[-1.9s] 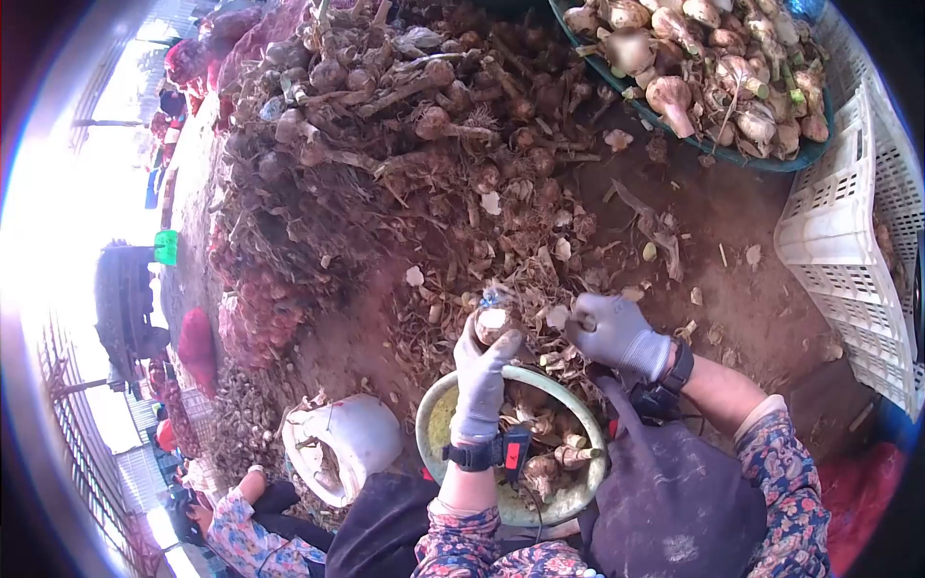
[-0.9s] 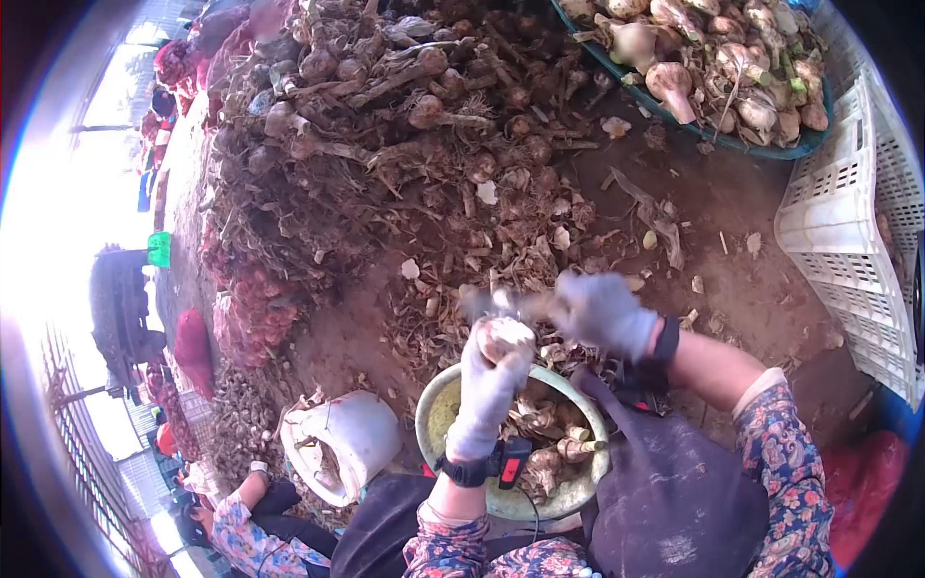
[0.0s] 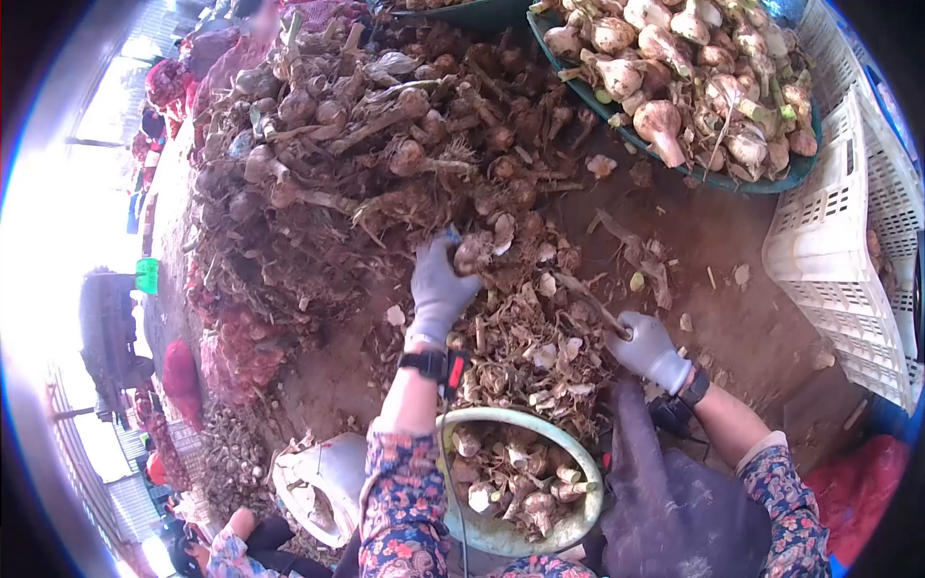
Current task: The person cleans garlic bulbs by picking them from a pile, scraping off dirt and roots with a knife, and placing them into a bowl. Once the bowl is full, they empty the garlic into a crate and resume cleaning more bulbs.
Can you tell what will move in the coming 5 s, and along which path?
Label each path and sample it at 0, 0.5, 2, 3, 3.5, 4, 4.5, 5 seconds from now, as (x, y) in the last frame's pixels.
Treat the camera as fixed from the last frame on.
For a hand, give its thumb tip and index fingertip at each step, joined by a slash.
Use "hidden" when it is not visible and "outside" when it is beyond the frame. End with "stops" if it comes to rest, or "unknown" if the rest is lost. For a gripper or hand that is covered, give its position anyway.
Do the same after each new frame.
knife with a broad steel blade: (594, 305) (504, 342) (520, 326) (594, 313) (509, 349) (488, 393) (574, 301) (559, 300)
garlic bulb: (473, 254) (480, 352) (466, 385) hidden hidden hidden hidden hidden
garlic bulb: hidden hidden hidden (450, 234) (469, 356) (485, 363) (510, 437) (456, 390)
left hand: (472, 276)/(451, 241) (492, 363)/(483, 334) (443, 378)/(464, 373) (462, 262)/(445, 248) (480, 379)/(470, 334) (518, 379)/(473, 342) (515, 424)/(518, 407) (404, 387)/(438, 353)
right hand: (606, 336)/(617, 334) (536, 358)/(551, 347) (539, 353)/(555, 352) (601, 345)/(610, 345) (547, 364)/(561, 349) (539, 386)/(543, 362) (572, 318)/(581, 319) (573, 336)/(583, 338)

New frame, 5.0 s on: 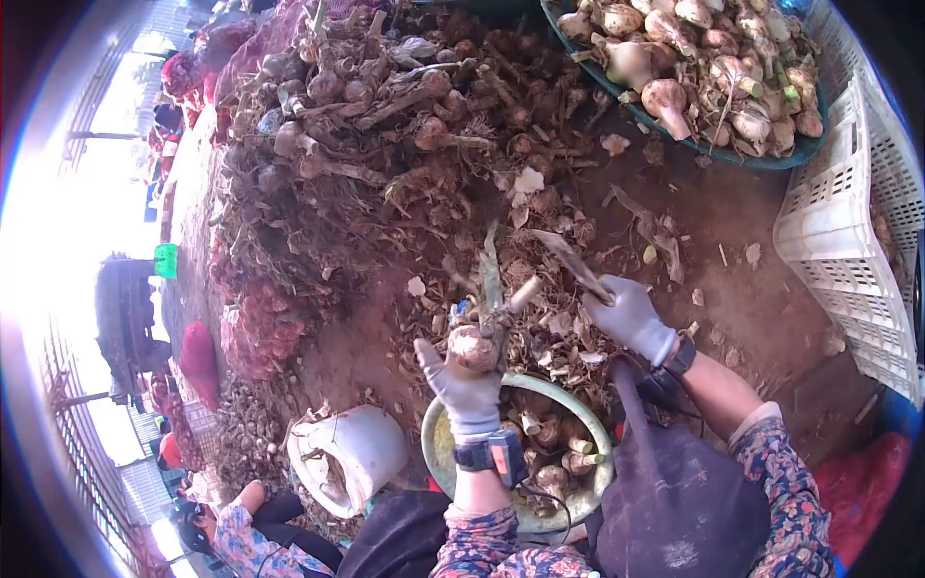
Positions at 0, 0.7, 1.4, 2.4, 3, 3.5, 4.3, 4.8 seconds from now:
knife with a broad steel blade: (574, 266) (609, 283) (558, 239) (542, 313) (642, 233) (616, 272) (530, 321) (630, 208)
garlic bulb: hidden hidden (502, 290) (537, 287) (537, 360) hidden hidden hidden
garlic bulb: hidden hidden (502, 190) (502, 190) (502, 190) (497, 182) (525, 297) (549, 340)
left hand: (423, 342)/(457, 313) (528, 272)/(499, 242) (517, 278)/(510, 269) (564, 308)/(541, 272) (559, 375)/(547, 321) (507, 202)/(504, 171) (549, 321)/(523, 286) (575, 357)/(550, 321)
right hand: (586, 300)/(597, 304) (621, 312)/(627, 316) (581, 264)/(594, 264) (590, 322)/(601, 303) (639, 259)/(646, 261) (631, 297)/(643, 302) (575, 328)/(584, 305) (646, 246)/(653, 249)

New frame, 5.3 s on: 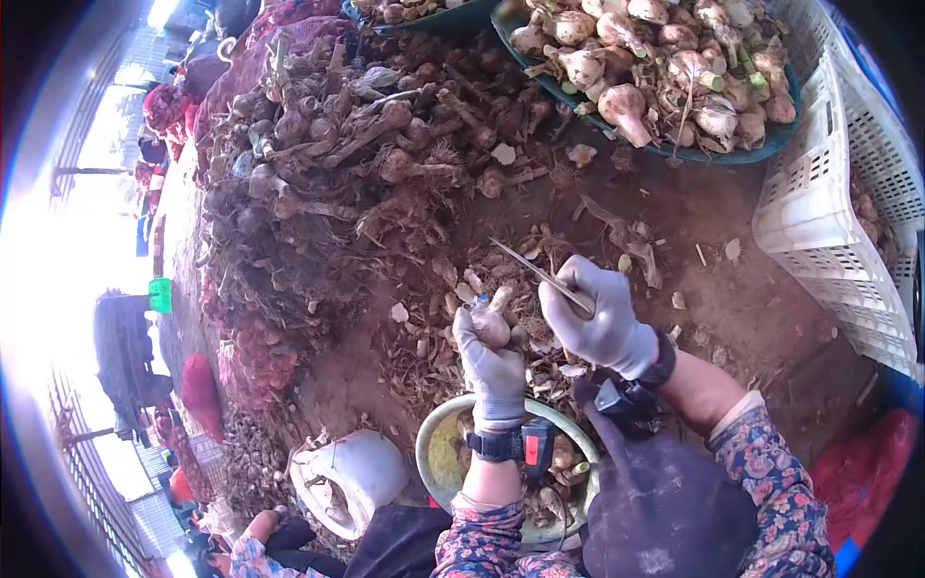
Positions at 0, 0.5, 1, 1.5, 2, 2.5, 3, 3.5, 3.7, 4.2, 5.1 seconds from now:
knife with a broad steel blade: (546, 279) (591, 290) (562, 251) (541, 298) (491, 368) (590, 246) (576, 292) (475, 363) (487, 367) (537, 276) (539, 283)
garlic bulb: (491, 182) (491, 182) (498, 283) (494, 334) (486, 346) (472, 442) hidden hidden hidden hidden hidden
garlic bulb: hidden hidden hidden hidden hidden hidden (413, 203) (473, 335) (479, 345) (484, 357) (454, 368)
left hand: (457, 307)/(485, 296) (506, 221)/(473, 188) (505, 286)/(501, 269) (508, 348)/(495, 305) (527, 360)/(490, 325) (521, 457)/(503, 414) (437, 214)/(407, 195) (513, 352)/(468, 314) (520, 363)/(473, 329) (507, 381)/(478, 329) (422, 354)/(442, 339)
right hand: (543, 297)/(556, 296) (602, 318)/(611, 319) (578, 278)/(594, 281) (564, 329)/(575, 325) (540, 369)/(548, 345) (608, 271)/(622, 270) (591, 316)/(606, 317) (522, 362)/(531, 340) (530, 365)/(539, 342) (575, 292)/(590, 295) (557, 309)/(571, 313)

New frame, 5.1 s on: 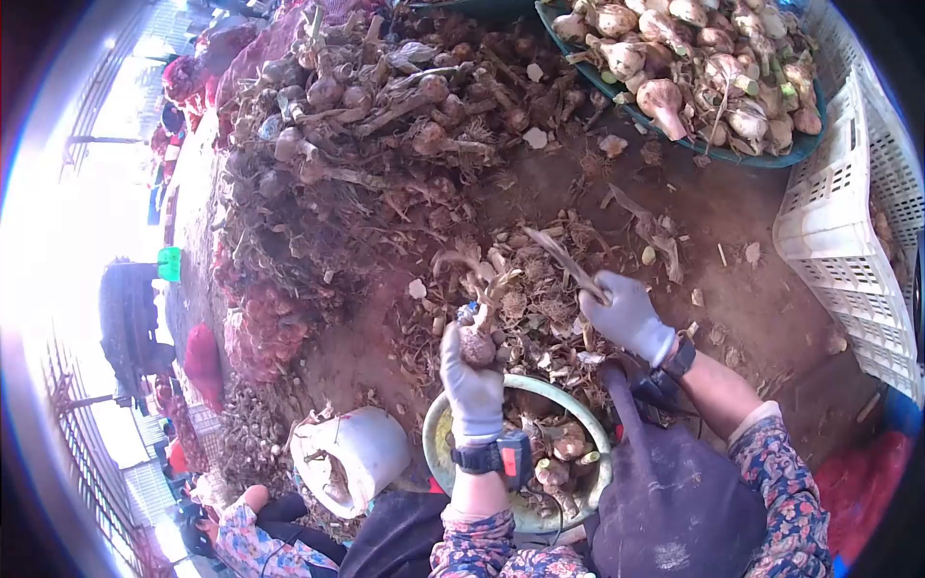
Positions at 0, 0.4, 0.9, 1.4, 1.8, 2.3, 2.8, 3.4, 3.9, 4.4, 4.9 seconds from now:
knife with a broad steel blade: (568, 264) (585, 317) (597, 294) (520, 264) (537, 299) (501, 352) (512, 335) (662, 188) (592, 277) (518, 343) (538, 327)
garlic bulb: (477, 344) (502, 407) hidden hidden hidden hidden hidden hidden hidden hidden hidden
garlic bulb: hidden hidden (434, 194) (482, 328) (489, 305) (498, 326) (504, 324) (465, 413) hidden hidden hidden
garlic bulb: hidden hidden hidden hidden hidden hidden (508, 290) (510, 298) (511, 304) (505, 318) (514, 350)
left hand: (445, 328)/(466, 314) (521, 403)/(525, 379) (449, 183)/(431, 189) (466, 328)/(480, 307) (496, 317)/(492, 294) (524, 338)/(501, 312) (499, 341)/(505, 313) (477, 418)/(488, 393) (547, 323)/(516, 308) (528, 335)/(517, 306) (529, 363)/(531, 352)
right hand: (584, 292)/(597, 297) (603, 333)/(607, 333) (613, 325)/(622, 322) (523, 294)/(543, 284) (559, 322)/(571, 316) (551, 353)/(555, 326) (544, 336)/(553, 310) (660, 232)/(671, 239) (609, 302)/(623, 305) (567, 350)/(577, 325) (577, 322)/(585, 312)

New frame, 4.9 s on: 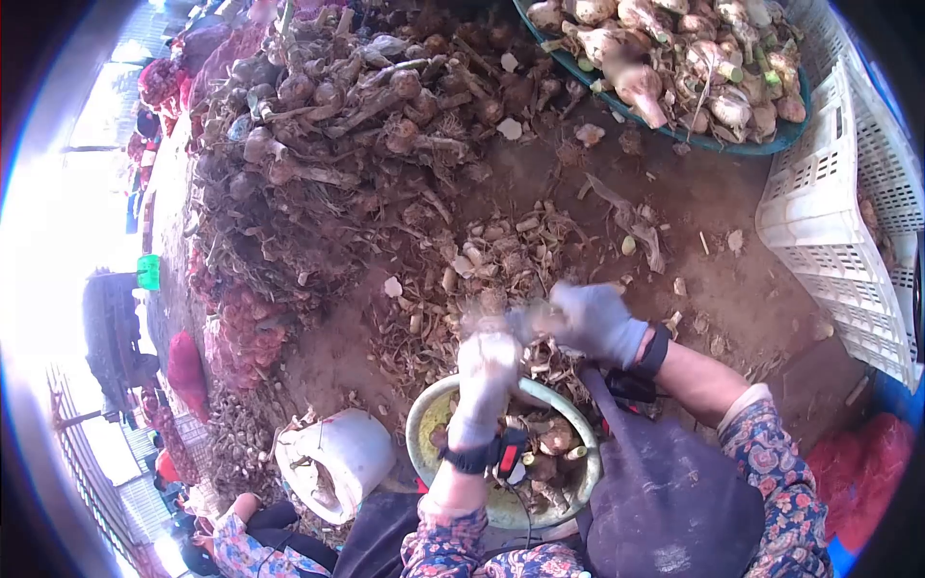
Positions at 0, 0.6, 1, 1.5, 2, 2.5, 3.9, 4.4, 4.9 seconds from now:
knife with a broad steel blade: (517, 322) (539, 236) (561, 290) (572, 245) (492, 322) (500, 345) (558, 286) (522, 230) (532, 294)
garlic bulb: (493, 348) (454, 330) hidden hidden hidden hidden hidden hidden hidden
garlic bulb: hidden hidden hidden (463, 225) (528, 292) (498, 317) (537, 415) stops
garlic bulb: hidden hidden hidden hidden hidden (432, 225) (432, 225) (467, 294) (493, 304)
left hand: (509, 361)/(511, 349) (464, 328)/(455, 315) (447, 312)/(428, 293) (453, 264)/(445, 238) (515, 330)/(508, 300) (519, 339)/(508, 314) (452, 303)/(423, 266) (481, 296)/(475, 276) (505, 334)/(488, 287)
right hand: (557, 316)/(565, 305) (544, 266)/(563, 273) (582, 316)/(593, 312) (584, 279)/(592, 285) (539, 328)/(549, 314) (555, 344)/(559, 323) (579, 318)/(590, 317) (540, 261)/(555, 263) (542, 324)/(554, 320)

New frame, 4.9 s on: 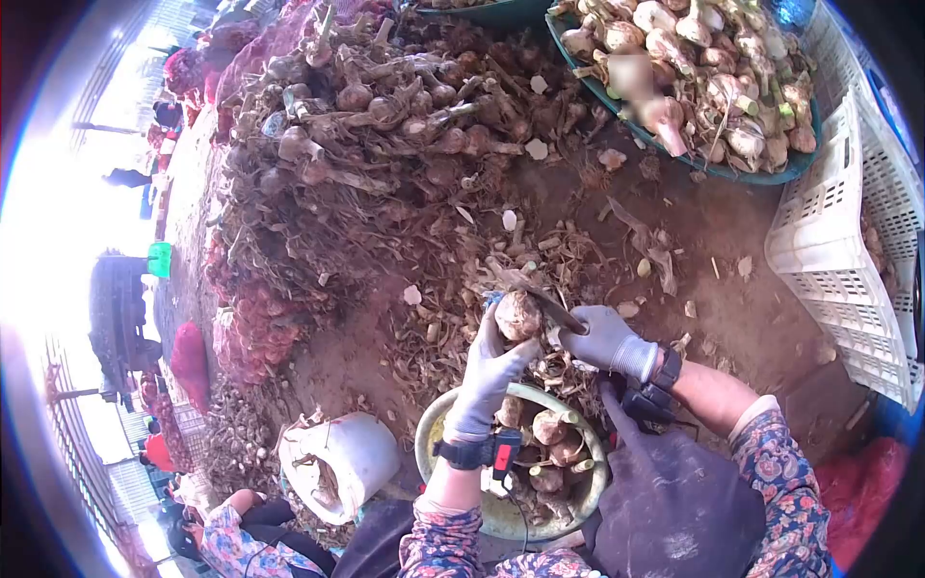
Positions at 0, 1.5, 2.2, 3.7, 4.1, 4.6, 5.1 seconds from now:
knife with a broad steel blade: (552, 308) (592, 295) (590, 310) (576, 269) (490, 312) (554, 315) (482, 344)
garlic bulb: (517, 315) (511, 476) hidden hidden hidden hidden hidden
garlic bulb: hidden hidden (443, 292) (434, 353) (446, 369) hidden hidden
garlic bulb: hidden hidden hidden (432, 300) (437, 294) (440, 290) (480, 320)
left hand: (527, 343)/(512, 299) (488, 381)/(473, 332) (436, 362)/(435, 344) (460, 350)/(438, 334) (431, 366)/(442, 361) (458, 300)/(428, 277) (507, 338)/(482, 304)
right hand: (560, 337)/(571, 334) (609, 317)/(620, 319) (603, 334)/(615, 332) (591, 299)/(606, 303) (521, 340)/(534, 336) (570, 337)/(584, 338) (535, 348)/(542, 327)

